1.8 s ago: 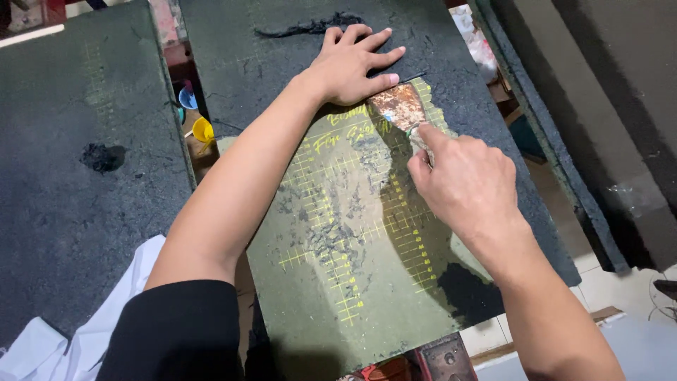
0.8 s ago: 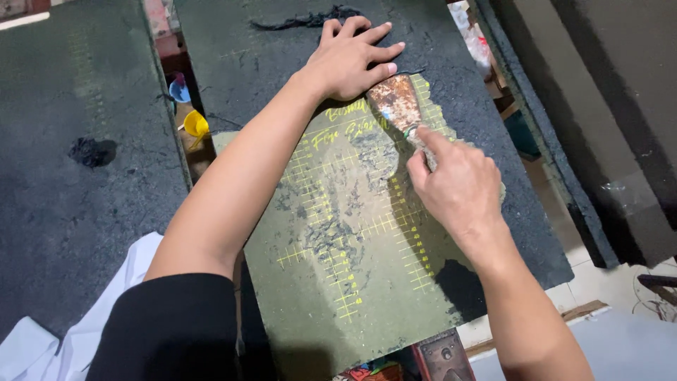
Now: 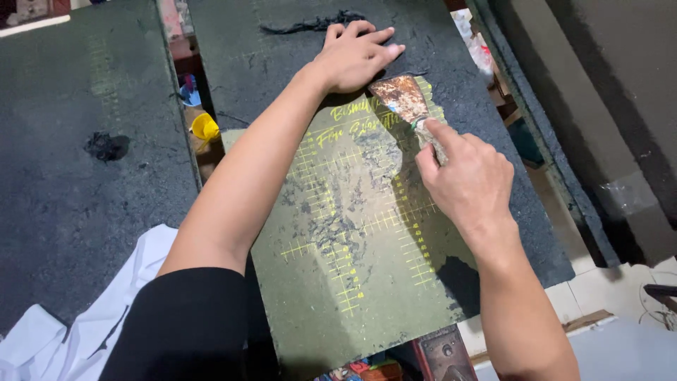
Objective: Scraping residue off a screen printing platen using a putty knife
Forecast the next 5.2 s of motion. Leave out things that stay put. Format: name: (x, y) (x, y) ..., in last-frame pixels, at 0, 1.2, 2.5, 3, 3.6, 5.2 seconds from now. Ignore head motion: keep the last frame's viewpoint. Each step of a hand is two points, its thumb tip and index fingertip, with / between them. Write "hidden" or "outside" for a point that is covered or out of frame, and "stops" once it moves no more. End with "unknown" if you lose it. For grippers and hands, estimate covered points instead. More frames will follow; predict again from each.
rusty putty knife: (414, 116) (420, 114) (379, 138) (374, 123) (374, 126) (409, 124)
left hand: (394, 50)/(406, 48) (405, 67)/(402, 35) (375, 90)/(379, 56) (371, 76)/(382, 57) (368, 72)/(381, 56) (357, 50)/(345, 66)
right hand: (430, 150)/(429, 124) (433, 145)/(433, 121) (389, 173)/(394, 153) (388, 155)/(391, 130) (385, 162)/(388, 139) (421, 169)/(421, 136)

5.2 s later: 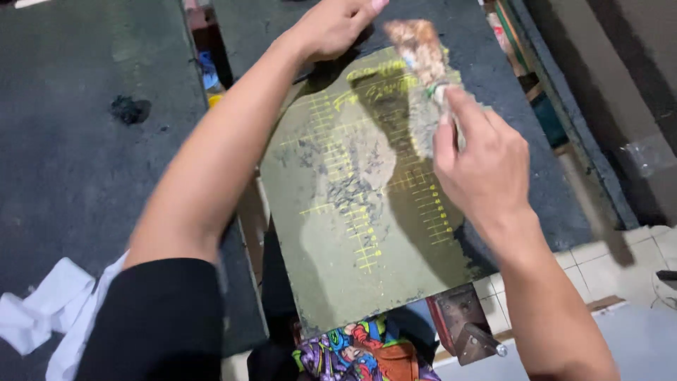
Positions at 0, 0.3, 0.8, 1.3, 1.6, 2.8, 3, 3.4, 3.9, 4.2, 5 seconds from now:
rusty putty knife: (432, 78) (376, 110) (371, 95) (369, 99) (370, 98) (358, 122) (345, 130) (338, 109) (333, 107) stops
left hand: (377, 9)/(364, 29) (356, 63)/(352, 21) (350, 48)/(356, 25) (349, 43)/(357, 21) (346, 42)/(356, 22) (326, 50)/(317, 27) (324, 76)/(314, 26) (319, 61)/(322, 33) (313, 56)/(322, 34) (312, 54)/(321, 32) (308, 48)/(321, 31)
right hand: (443, 124)/(444, 91) (385, 146)/(391, 118) (383, 134)/(385, 104) (377, 139)/(379, 110) (376, 137)/(381, 108) (369, 169)/(373, 138) (356, 177)/(361, 142) (352, 153)/(355, 116) (340, 148)/(344, 117) (342, 158)/(345, 124) (339, 149)/(343, 115)

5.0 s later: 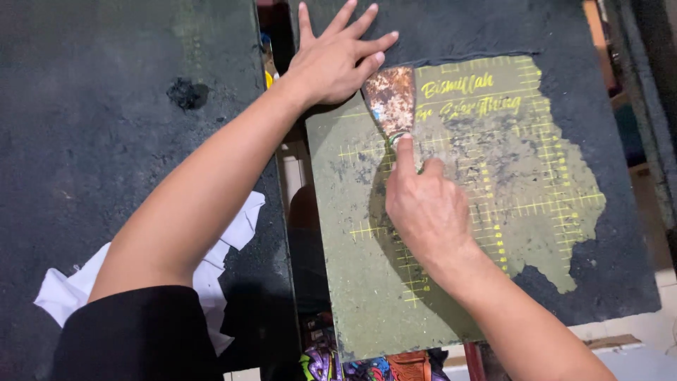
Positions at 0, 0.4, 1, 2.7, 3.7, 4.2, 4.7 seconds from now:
rusty putty knife: (397, 123) (494, 74) (410, 124) (407, 112) (372, 136) (370, 132) (368, 129)
left hand: (381, 54)/(396, 34) (389, 36)/(394, 34) (415, 60)/(414, 15) (406, 30)/(399, 31) (361, 71)/(368, 27) unknown
right hand: (398, 170)/(408, 135) (490, 149)/(498, 108) (413, 175)/(424, 134) (415, 155)/(419, 125) (382, 191)/(388, 146) (381, 185)/(385, 146) (378, 179)/(382, 141)

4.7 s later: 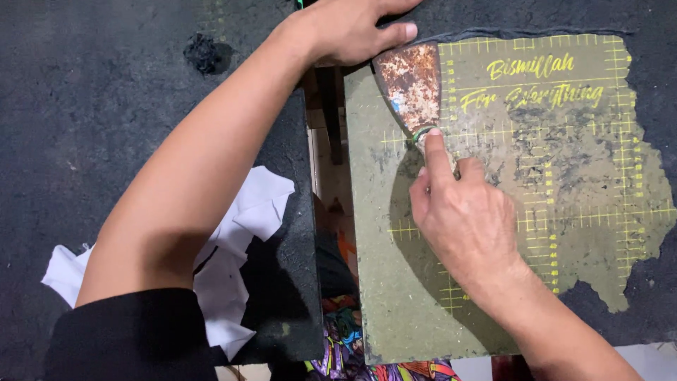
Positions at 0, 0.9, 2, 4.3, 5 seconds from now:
rusty putty knife: (419, 116) (404, 126) (395, 121) (388, 116) (441, 102)
left hand: (411, 15)/(412, 17) (392, 51)/(412, 3) (386, 38)/(411, 6) unknown
right hand: (423, 176)/(433, 132) (409, 190)/(424, 134) (400, 179)/(409, 136) (390, 174)/(399, 131) (465, 170)/(474, 115)

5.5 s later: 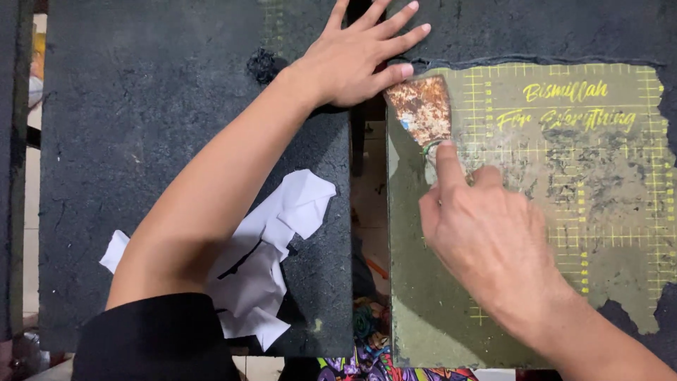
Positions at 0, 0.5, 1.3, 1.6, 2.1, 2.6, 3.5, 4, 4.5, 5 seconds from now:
rusty putty knife: (431, 134) (421, 128) (486, 103) (437, 145) (424, 137) (419, 119) (419, 106) (415, 103) (426, 117) (420, 103)
left hand: (409, 70)/(427, 30) (408, 50)/(425, 27) (418, 142)/(444, 86) (414, 174)/(441, 148) (411, 159)/(431, 140) (405, 143)/(419, 132) (410, 127)/(416, 118) (407, 123)/(410, 118) (411, 135)/(422, 127) (411, 126)/(419, 123)
right hand: (436, 194)/(449, 143) (419, 184)/(436, 138) (495, 192)/(495, 121) (430, 216)/(449, 153) (397, 236)/(393, 221) (394, 205)/(414, 210) (395, 178)/(411, 192) (394, 163)/(412, 182) (390, 193)/(413, 199) (382, 165)/(406, 178)

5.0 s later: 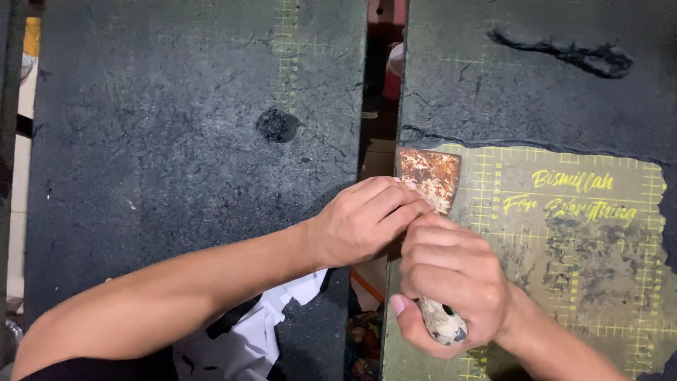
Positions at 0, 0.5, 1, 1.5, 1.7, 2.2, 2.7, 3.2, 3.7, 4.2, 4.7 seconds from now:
rusty putty knife: (432, 207) (434, 217) (437, 209) (441, 205) (441, 222) (439, 204) (441, 210) (444, 201) (445, 220) (442, 205) (442, 201)
left hand: (419, 217)/(427, 210) (420, 223)/(431, 210) (425, 217)/(433, 210) (427, 207)/(434, 199) (426, 224)/(435, 212) (423, 212)/(432, 202) (428, 213)/(434, 203) (427, 209)/(430, 203) (430, 223)/(435, 211) (427, 210)/(433, 200) (428, 207)/(430, 195)
right hand: (391, 293)/(413, 301) (393, 308)/(411, 311) (405, 300)/(418, 307) (404, 290)/(420, 297) (403, 318)/(423, 319) (399, 293)/(420, 298) (401, 303)/(417, 304) (404, 285)/(421, 293) (402, 310)/(420, 315) (401, 287)/(414, 294) (420, 288)/(425, 291)

